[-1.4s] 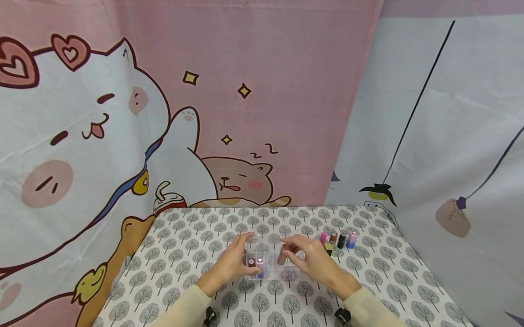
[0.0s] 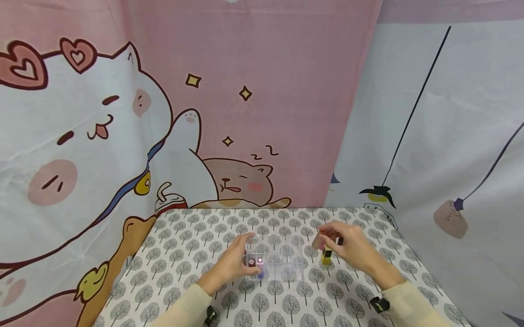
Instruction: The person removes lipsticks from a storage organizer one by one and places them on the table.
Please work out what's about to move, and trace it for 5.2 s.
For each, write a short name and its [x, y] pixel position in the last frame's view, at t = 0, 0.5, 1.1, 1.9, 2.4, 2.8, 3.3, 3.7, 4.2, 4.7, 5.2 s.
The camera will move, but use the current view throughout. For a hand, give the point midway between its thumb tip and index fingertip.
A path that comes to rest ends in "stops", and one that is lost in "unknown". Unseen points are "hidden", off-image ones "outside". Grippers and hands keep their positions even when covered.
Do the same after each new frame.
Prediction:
rose-gold lipstick: [318, 240] [331, 235] [340, 239] [338, 251] stops
right hand: [326, 236] [341, 229] [348, 232] [346, 245] [341, 251] [342, 251] [343, 249] [339, 243] [323, 245] [307, 249] [294, 254]

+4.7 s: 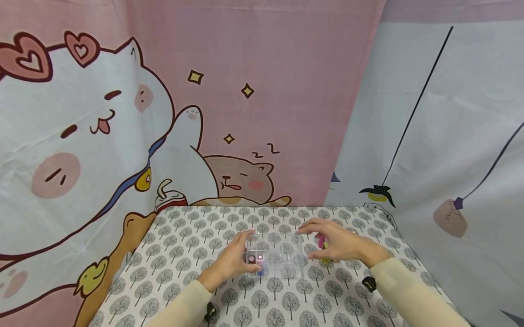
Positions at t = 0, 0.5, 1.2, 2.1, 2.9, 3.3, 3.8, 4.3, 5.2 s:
pink and blue gradient lipstick: [260, 264] [260, 264] [260, 264] [260, 264] [261, 265] [262, 264] [262, 262] [265, 258] [275, 249]
right hand: [307, 246] [295, 251] [275, 254] [263, 260] [265, 264] [265, 261] [267, 259] [270, 254] [281, 245]

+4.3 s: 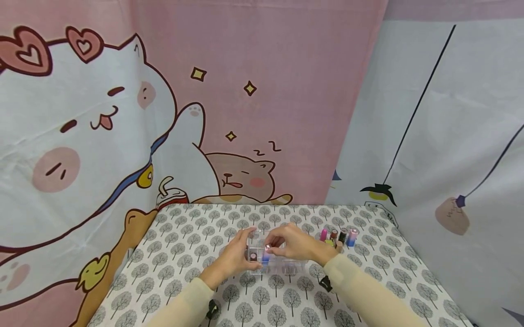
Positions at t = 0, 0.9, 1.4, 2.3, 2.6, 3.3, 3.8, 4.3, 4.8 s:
pink and blue gradient lipstick: [266, 255] [276, 246] [285, 242] [301, 236] [305, 234] [318, 231] [330, 230] [338, 230] [346, 231]
right hand: [271, 251] [283, 243] [290, 237] [308, 231] [313, 230] [327, 226] [339, 225] [349, 225] [356, 226]

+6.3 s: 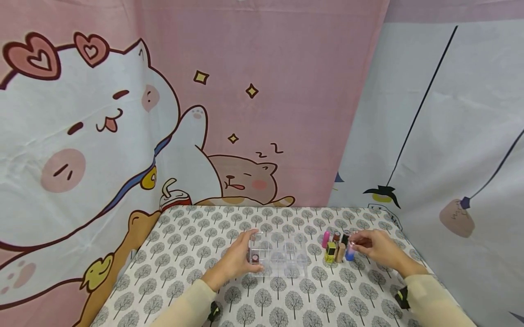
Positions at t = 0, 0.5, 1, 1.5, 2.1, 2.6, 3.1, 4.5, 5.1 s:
right hand: [358, 248] [357, 245] [353, 240] [338, 238] [319, 239] [299, 242] [284, 246] [260, 259] [260, 262]

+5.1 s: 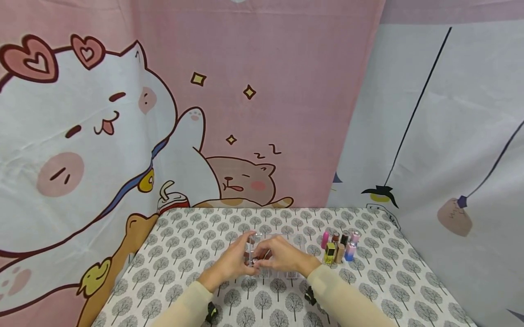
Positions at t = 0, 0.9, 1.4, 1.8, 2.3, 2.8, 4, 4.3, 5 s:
silver lipstick with dark red top: [255, 263] [255, 262] [255, 260] [257, 256] [260, 254] [267, 252] [283, 249] [289, 246] [301, 242]
right hand: [260, 264] [258, 262] [259, 258] [261, 252] [264, 249] [273, 246] [290, 242] [295, 241] [309, 237]

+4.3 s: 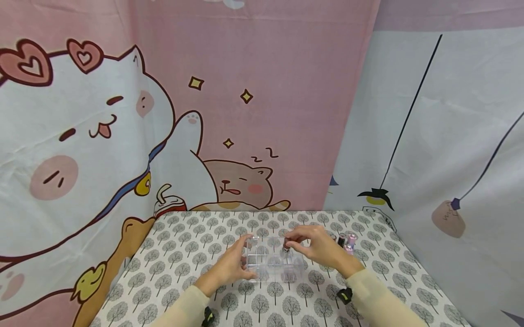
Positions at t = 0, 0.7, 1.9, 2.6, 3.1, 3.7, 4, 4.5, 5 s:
silver lipstick with dark red top: [286, 249] [298, 244] [324, 238] [338, 234] [348, 236] [358, 236] [360, 239] [359, 246] [357, 251]
right hand: [292, 243] [306, 239] [333, 232] [346, 230] [356, 229] [367, 229] [368, 231] [367, 239] [364, 247]

